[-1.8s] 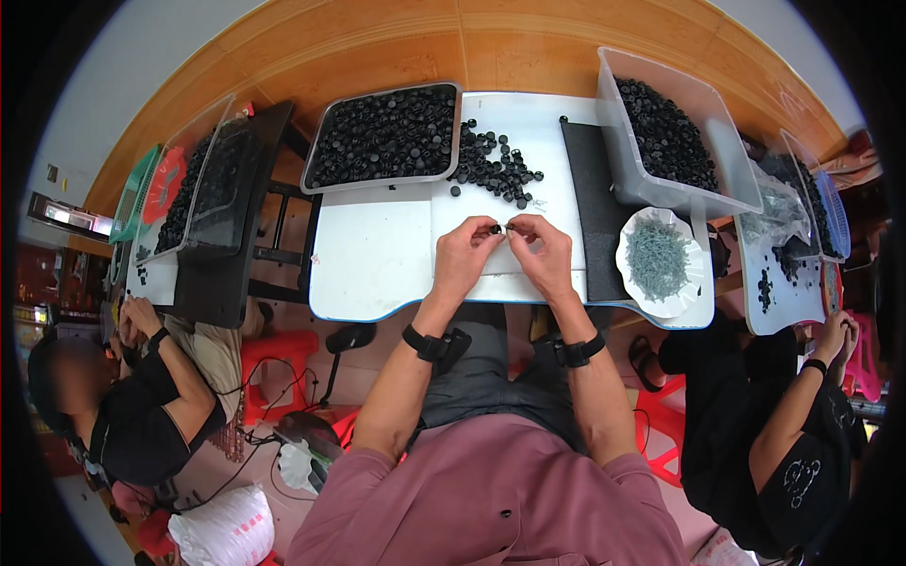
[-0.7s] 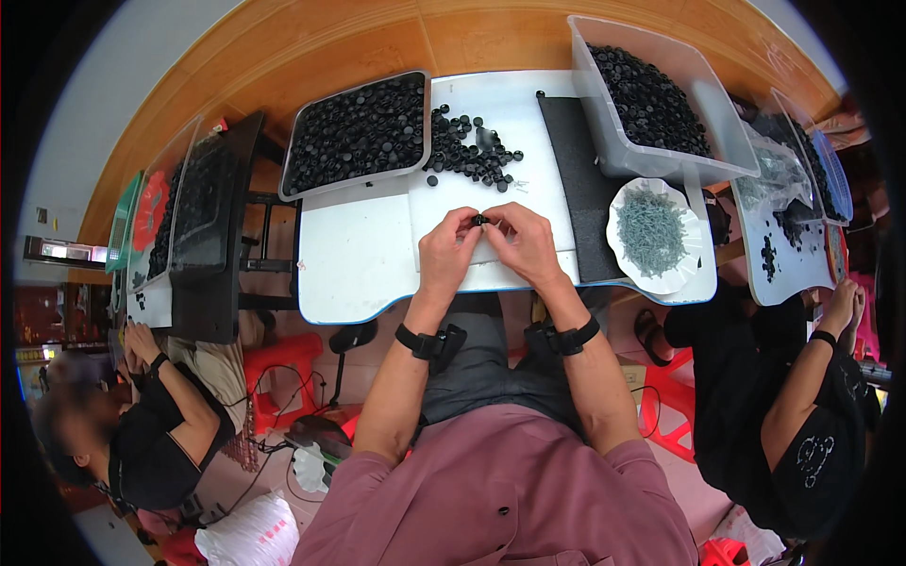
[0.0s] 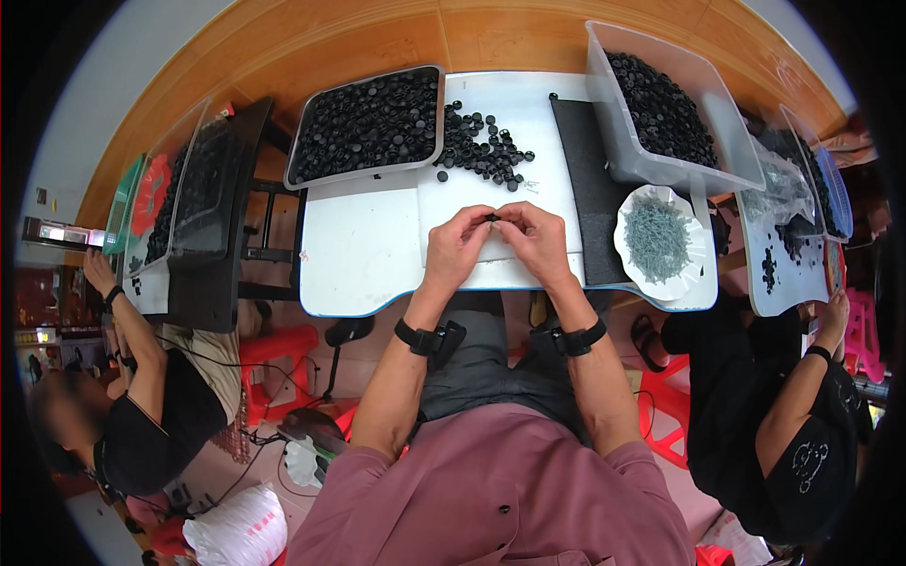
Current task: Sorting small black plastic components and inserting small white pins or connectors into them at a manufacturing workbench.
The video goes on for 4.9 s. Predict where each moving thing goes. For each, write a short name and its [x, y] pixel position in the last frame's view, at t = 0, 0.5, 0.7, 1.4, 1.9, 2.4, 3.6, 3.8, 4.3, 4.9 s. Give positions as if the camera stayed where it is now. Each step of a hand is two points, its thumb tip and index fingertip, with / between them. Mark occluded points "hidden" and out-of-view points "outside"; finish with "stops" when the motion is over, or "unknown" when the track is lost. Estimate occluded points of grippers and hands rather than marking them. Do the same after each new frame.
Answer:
small black plastic cap: [442, 175] [442, 175] [442, 175] [442, 175] [442, 175] [442, 175] [442, 175] [442, 175] [443, 177] [465, 196]
left hand: [489, 226]/[488, 207] [491, 223]/[488, 206] [490, 221]/[485, 204] [487, 220]/[487, 207] [486, 219]/[487, 207] [491, 220]/[487, 207] [489, 221]/[487, 210] [426, 160]/[423, 145] [446, 187]/[441, 172] [469, 205]/[463, 194]
right hand: [497, 224]/[498, 212] [504, 216]/[498, 208] [502, 213]/[496, 207] [499, 211]/[494, 207] [500, 211]/[495, 207] [498, 215]/[494, 209] [518, 215]/[511, 208] [512, 214]/[504, 207] [520, 212]/[514, 203] [512, 213]/[509, 200]

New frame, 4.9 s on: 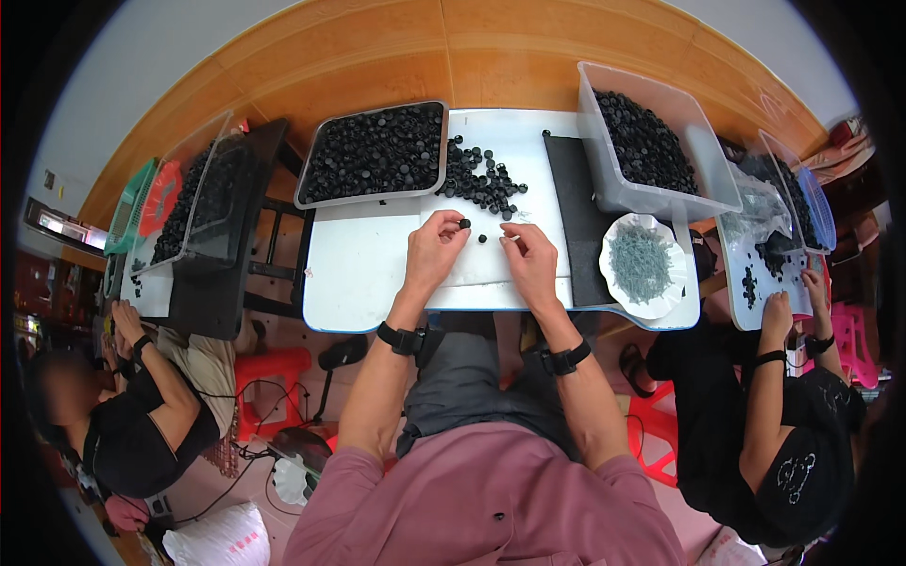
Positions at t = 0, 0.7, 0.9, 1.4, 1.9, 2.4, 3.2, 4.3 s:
small black plastic cap: [483, 238] [483, 238] [483, 238] [492, 237] [495, 240] [494, 242] [493, 244] [501, 241]
thin pale pin: hidden [525, 219] [522, 223] [513, 233] [502, 240] [499, 243] hidden hidden
left hand: [467, 232]/[462, 222] [461, 242]/[467, 223] [473, 243]/[475, 225] [491, 247]/[490, 237] [491, 247]/[489, 236] [491, 249]/[491, 237] [489, 251]/[490, 240] [496, 242]/[497, 240]
right hand: [507, 240]/[505, 229] [535, 217]/[533, 214] [531, 223]/[533, 219] [516, 233]/[515, 228] [508, 242]/[507, 236] [507, 245]/[504, 239] [500, 244]/[500, 241] [504, 249]/[507, 238]

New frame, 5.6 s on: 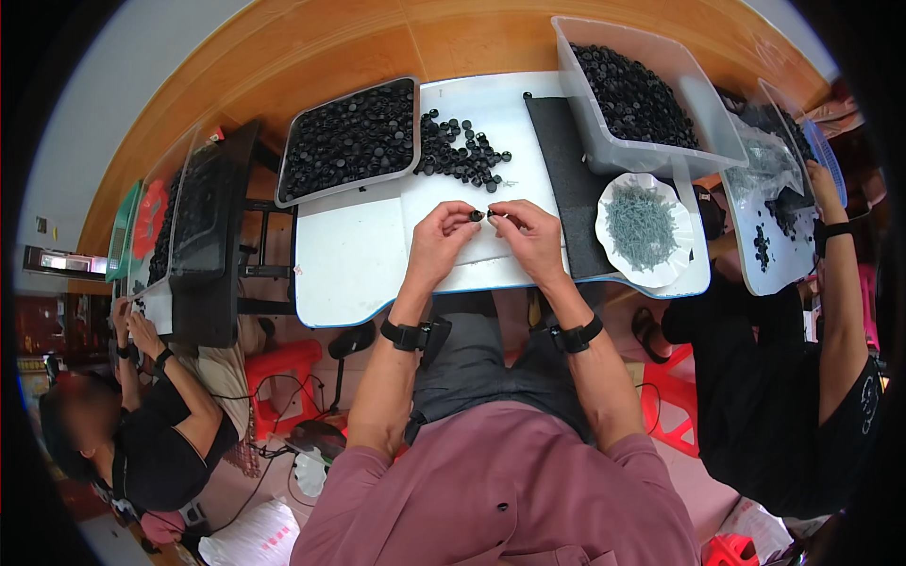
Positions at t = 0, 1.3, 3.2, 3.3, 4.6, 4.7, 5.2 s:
left hand: [477, 226]/[473, 210] [478, 227]/[474, 211] [482, 228]/[478, 215] [482, 228]/[477, 215] [489, 226]/[484, 213] [488, 224]/[483, 212] [404, 150]/[397, 128]
right hand: [494, 220]/[493, 209] [494, 222]/[491, 210] [493, 222]/[490, 214] [493, 223]/[490, 214] [518, 211]/[510, 203] [517, 210]/[509, 202] [524, 201]/[517, 193]

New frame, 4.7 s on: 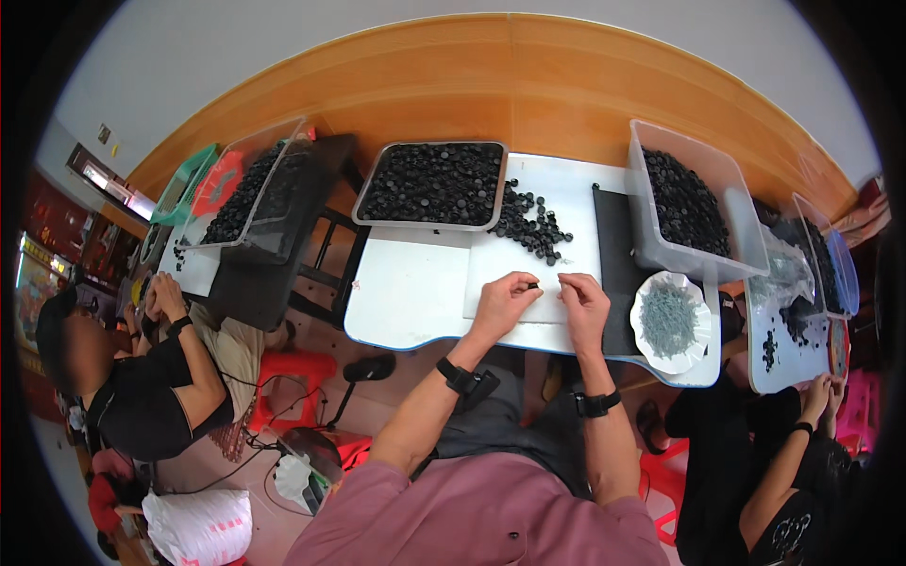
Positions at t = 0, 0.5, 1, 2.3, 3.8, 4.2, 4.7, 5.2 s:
small black plastic cap: hidden hidden [550, 259] [546, 279] [538, 280] stops
thin pale pin: hidden hidden hidden hidden [562, 257] [548, 279] stops
left hand: [538, 292]/[535, 281] [485, 208]/[485, 188] [552, 268]/[549, 257] [533, 278]/[533, 265] [538, 290]/[538, 279] stops
right hand: [566, 285]/[561, 277] [573, 279]/[569, 271] [573, 277]/[570, 270] [583, 261]/[583, 258] [568, 262]/[568, 258] [551, 281]/[550, 275] stops

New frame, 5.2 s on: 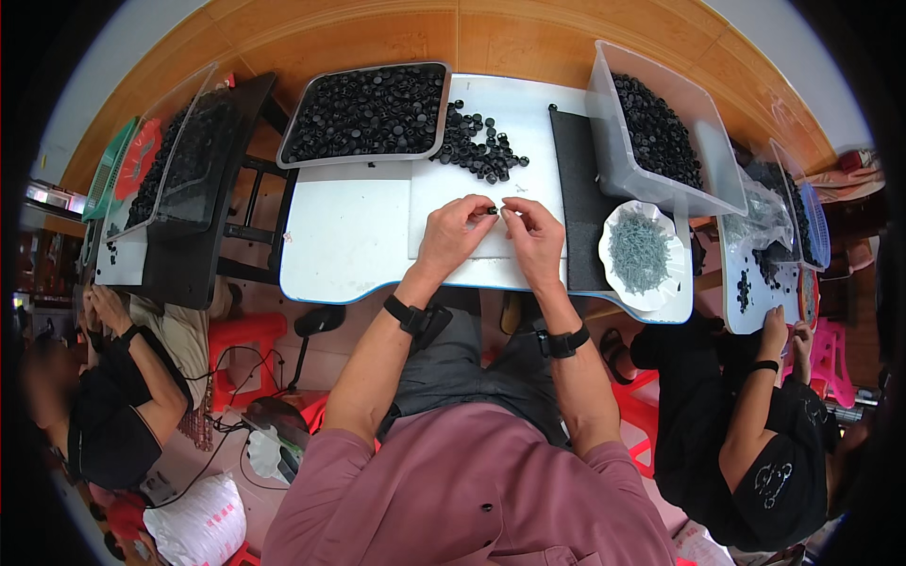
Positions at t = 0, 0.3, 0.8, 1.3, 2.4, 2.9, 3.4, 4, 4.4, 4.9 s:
small black plastic cap: [491, 209] [490, 210] [501, 211] [510, 202] [494, 208] [492, 210] [493, 212] [490, 212] stops
small black plastic cap: [474, 198] [474, 198] [474, 198] [474, 198] [487, 209] stops
left hand: [493, 218]/[490, 204] [492, 217]/[489, 205] [493, 214]/[488, 205] [471, 213]/[465, 186] [490, 218]/[485, 200] [491, 219]/[486, 202] [491, 220]/[487, 203] [488, 220]/[488, 205] stops

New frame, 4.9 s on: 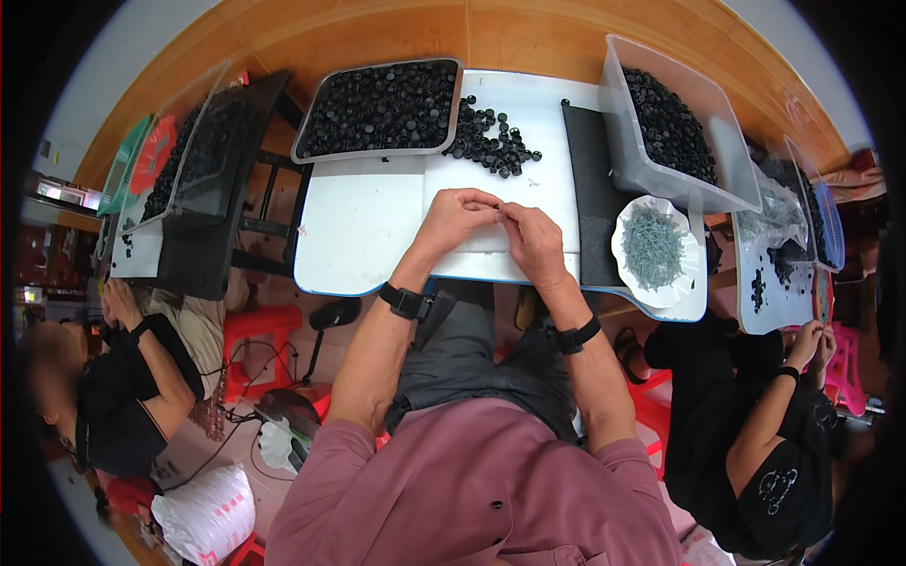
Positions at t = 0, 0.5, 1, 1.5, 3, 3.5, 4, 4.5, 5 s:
small black plastic cap: [499, 205] [497, 202] [477, 189] hidden hidden hidden hidden hidden hidden
small black plastic cap: [498, 205] [496, 202] [476, 189] hidden hidden hidden hidden hidden hidden
left hand: [499, 214]/[499, 205] [498, 208]/[497, 200] [476, 195]/[474, 186] [462, 154]/[462, 138] [509, 202]/[514, 185] [510, 203]/[508, 197] [477, 187]/[472, 180] [496, 170]/[502, 157] [503, 170]/[501, 153]
right hand: [507, 217]/[505, 205] [535, 202]/[542, 184] [539, 202]/[540, 191] [552, 193]/[555, 187] [531, 196]/[532, 191] [539, 199]/[535, 187] [538, 196]/[540, 184] stops

